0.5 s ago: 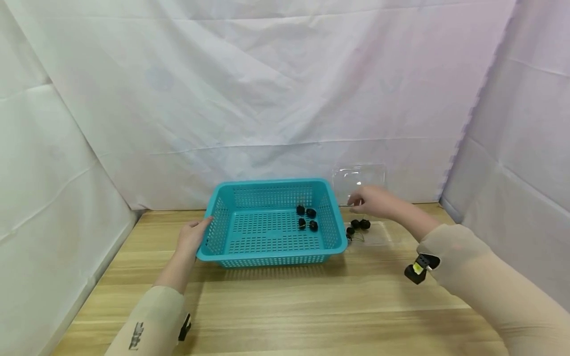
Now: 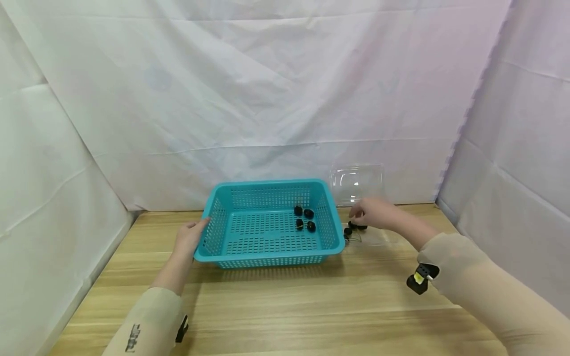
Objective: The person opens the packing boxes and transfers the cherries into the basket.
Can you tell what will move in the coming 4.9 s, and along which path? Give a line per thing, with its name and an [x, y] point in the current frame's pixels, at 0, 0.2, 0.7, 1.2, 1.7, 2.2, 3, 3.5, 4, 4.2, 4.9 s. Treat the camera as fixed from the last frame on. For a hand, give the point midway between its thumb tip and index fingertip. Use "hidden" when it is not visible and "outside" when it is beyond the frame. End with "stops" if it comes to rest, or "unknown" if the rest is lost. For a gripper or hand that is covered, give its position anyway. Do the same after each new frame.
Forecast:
pair of dark cherries: [347, 233] [347, 233] [347, 233] [347, 233] [349, 234] [349, 235] [349, 237] [353, 238] [355, 240] stops
clear plastic clamshell box: [361, 206] [361, 206] [361, 206] [361, 206] [361, 206] [361, 206] [364, 215] [365, 223] stops
right hand: [352, 222] [352, 226] [356, 234] [359, 238] [358, 242] [361, 242] [368, 236] [367, 235] [365, 234] [365, 235] [368, 239]

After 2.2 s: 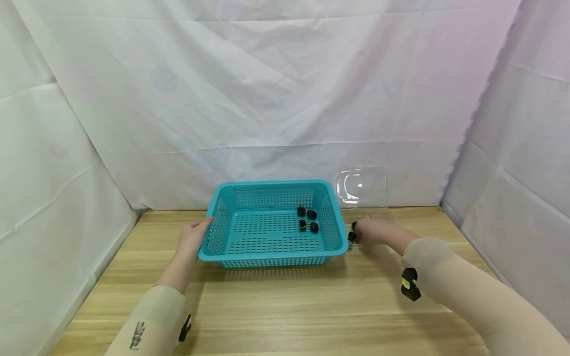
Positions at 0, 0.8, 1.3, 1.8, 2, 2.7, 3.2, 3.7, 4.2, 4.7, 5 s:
pair of dark cherries: [352, 236] [352, 239] [356, 240] [358, 241] [358, 243] [362, 243] [361, 240] [361, 235] [355, 229] [342, 225] [339, 224]
clear plastic clamshell box: [364, 208] [367, 217] [368, 225] stops
right hand: [364, 244] [371, 238] [370, 237] [368, 236] [368, 237] [371, 241] [379, 234] [376, 228] [369, 219] [356, 215] [351, 213]

